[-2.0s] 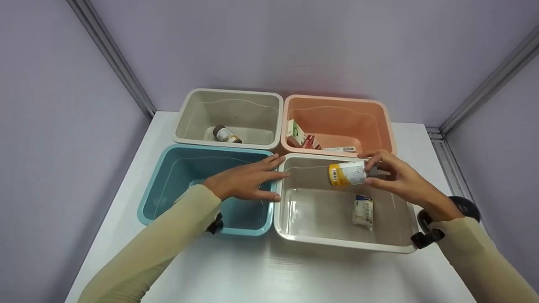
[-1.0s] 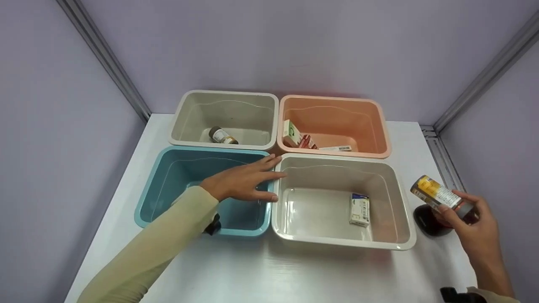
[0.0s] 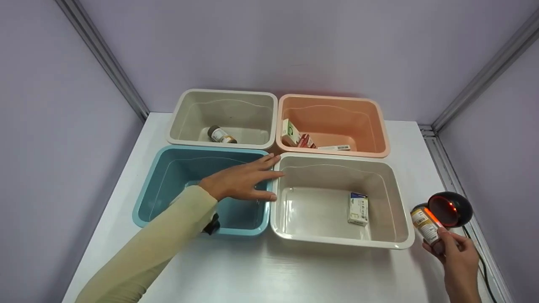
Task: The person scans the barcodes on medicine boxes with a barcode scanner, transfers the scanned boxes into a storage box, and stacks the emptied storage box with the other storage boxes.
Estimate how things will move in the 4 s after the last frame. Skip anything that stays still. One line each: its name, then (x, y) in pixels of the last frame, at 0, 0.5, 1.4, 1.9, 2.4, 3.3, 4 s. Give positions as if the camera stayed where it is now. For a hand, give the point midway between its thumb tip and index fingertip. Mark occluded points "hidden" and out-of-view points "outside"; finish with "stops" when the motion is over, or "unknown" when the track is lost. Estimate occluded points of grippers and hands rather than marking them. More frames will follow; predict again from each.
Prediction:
pill bottle with yellow and white label: (429, 229) (431, 228) (434, 231) (440, 230) (439, 230) (438, 191) (368, 119)
right hand: (439, 226) (431, 228) (446, 226) (451, 223) (448, 222) (448, 189) (375, 113)

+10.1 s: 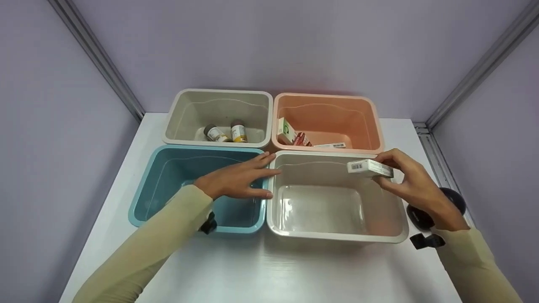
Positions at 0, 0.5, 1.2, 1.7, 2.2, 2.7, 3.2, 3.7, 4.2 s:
white and blue medicine box: (371, 168) (415, 171) (423, 206) (417, 214) (421, 198) (429, 148) (390, 112) (355, 116) (340, 131)
right hand: (374, 169) (417, 165) (424, 201) (415, 212) (424, 193) (432, 144) (394, 107) (358, 110) (343, 123)

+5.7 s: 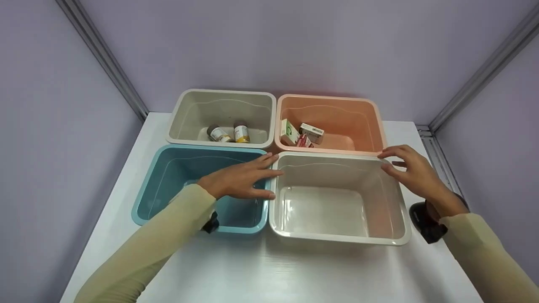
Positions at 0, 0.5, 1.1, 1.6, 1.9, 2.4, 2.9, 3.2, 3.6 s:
off-white plastic storage bin: (337, 199) (337, 199) (337, 199) (339, 199) (339, 199) (341, 198) (341, 198) (343, 193) (352, 176)

